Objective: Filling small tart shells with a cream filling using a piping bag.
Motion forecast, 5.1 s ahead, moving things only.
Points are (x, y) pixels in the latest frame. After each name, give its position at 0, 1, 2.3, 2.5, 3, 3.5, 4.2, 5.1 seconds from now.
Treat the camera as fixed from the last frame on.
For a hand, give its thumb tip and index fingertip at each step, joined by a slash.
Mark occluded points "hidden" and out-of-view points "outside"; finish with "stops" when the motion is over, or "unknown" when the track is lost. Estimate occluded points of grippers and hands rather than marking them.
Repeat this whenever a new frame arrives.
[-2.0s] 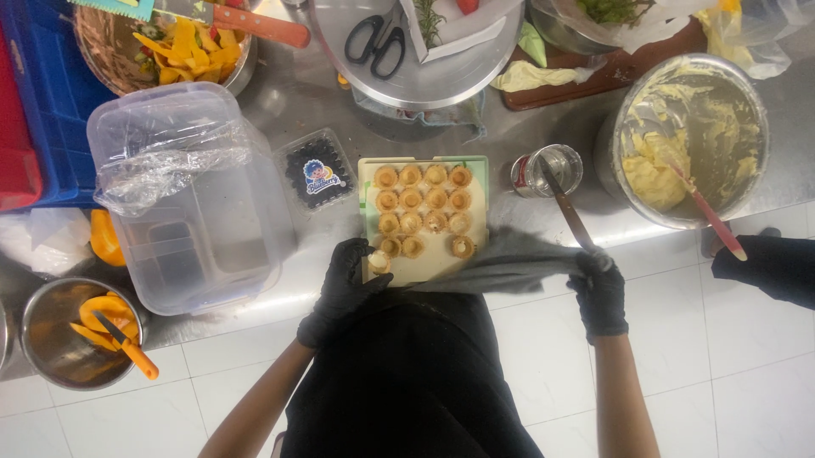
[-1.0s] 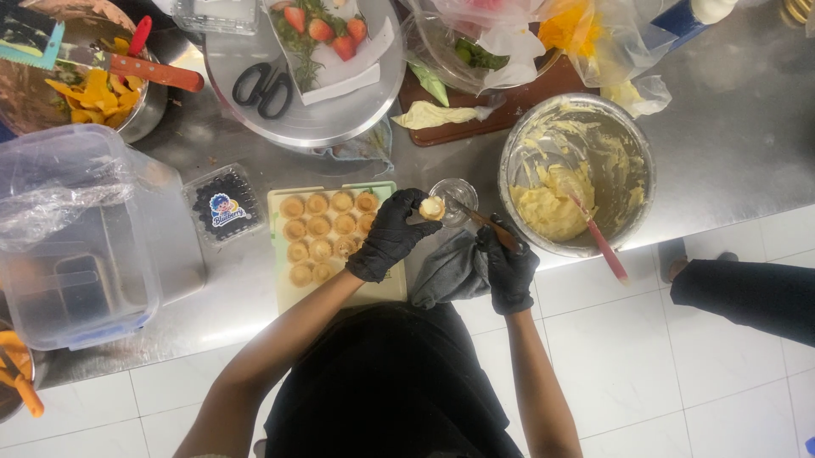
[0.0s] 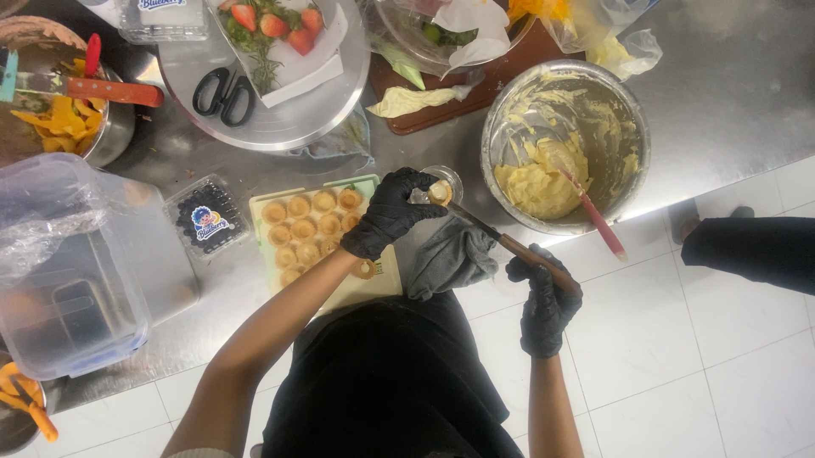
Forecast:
small tart shell with cream: (439, 192) (441, 191) (346, 280) (351, 275) stops
gray cloth: (451, 260) (451, 260) (451, 260) (451, 260) (469, 257) (446, 252) (453, 239) (453, 239)
wooden-handled metal spatula: (507, 242) (511, 241) (477, 218) stops
left hand: (443, 214)/(434, 186) (444, 211)/(432, 182) (345, 297)/(335, 271) (353, 291)/(337, 271) (354, 286)/(339, 264) (349, 290)/(334, 267) (254, 290)/(241, 283) (286, 288)/(252, 272)
right hand: (540, 267)/(533, 248) (547, 255)/(530, 245) (498, 236)/(491, 229) (496, 245)/(485, 250) (435, 291)/(444, 271) (425, 270)/(420, 250) (406, 281)/(397, 272) (373, 247)/(356, 235)

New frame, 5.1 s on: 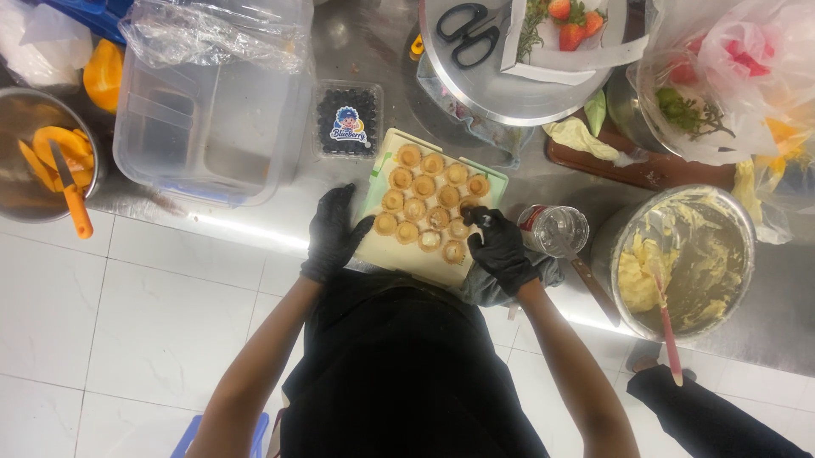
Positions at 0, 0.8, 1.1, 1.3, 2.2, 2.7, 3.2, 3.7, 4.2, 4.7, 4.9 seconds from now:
right hand: (476, 236)/(471, 217) (485, 253)/(486, 243) (449, 223)/(452, 194) (450, 227)/(446, 200) (447, 266)/(437, 247) (449, 257)/(446, 237) (419, 253)/(407, 238) (417, 257)/(405, 235) (440, 267)/(436, 239) (448, 259)/(450, 234) (446, 247)/(449, 219)

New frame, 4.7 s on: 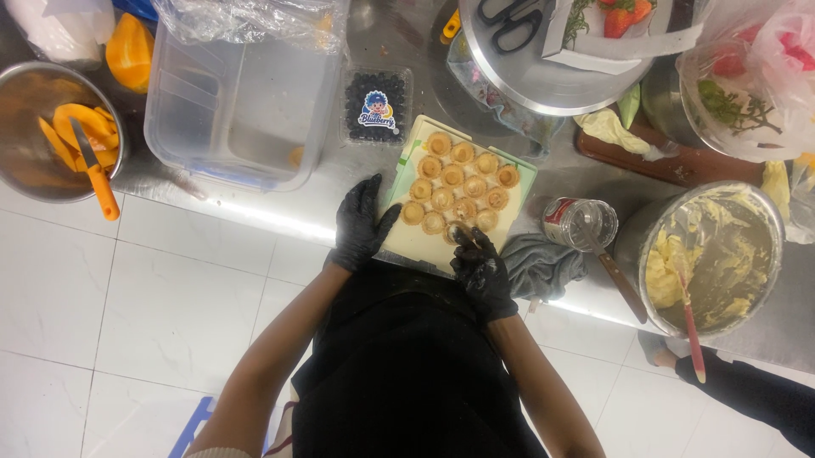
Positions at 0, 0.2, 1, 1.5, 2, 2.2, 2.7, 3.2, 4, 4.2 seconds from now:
right hand: (469, 255)/(472, 230) (469, 244)/(473, 214) (475, 236)/(467, 212) (440, 246)/(459, 221) (438, 245)/(444, 231) (414, 235)/(404, 196) (416, 237)/(401, 199) (474, 253)/(475, 239) (462, 244)/(468, 221) (462, 246)/(464, 223)

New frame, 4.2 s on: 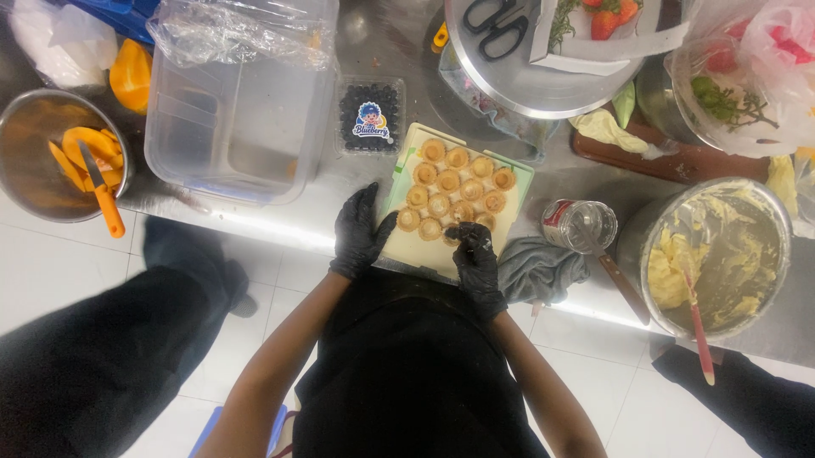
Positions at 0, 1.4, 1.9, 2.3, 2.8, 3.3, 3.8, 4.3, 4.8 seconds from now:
left hand: (395, 217)/(372, 184) (394, 218)/(372, 185) (394, 218)/(372, 185) (395, 219)/(371, 186) (394, 219)/(371, 185) (393, 219)/(372, 185) (393, 219)/(373, 186) (384, 218)/(365, 188) (455, 255)/(464, 212)
right hand: (460, 250)/(461, 228) (471, 213)/(473, 178) (464, 218)/(474, 177) (454, 212)/(450, 173) (488, 210)/(492, 174) (486, 267)/(489, 241) (454, 259)/(467, 226) (482, 261)/(502, 230) (503, 277)/(527, 251)

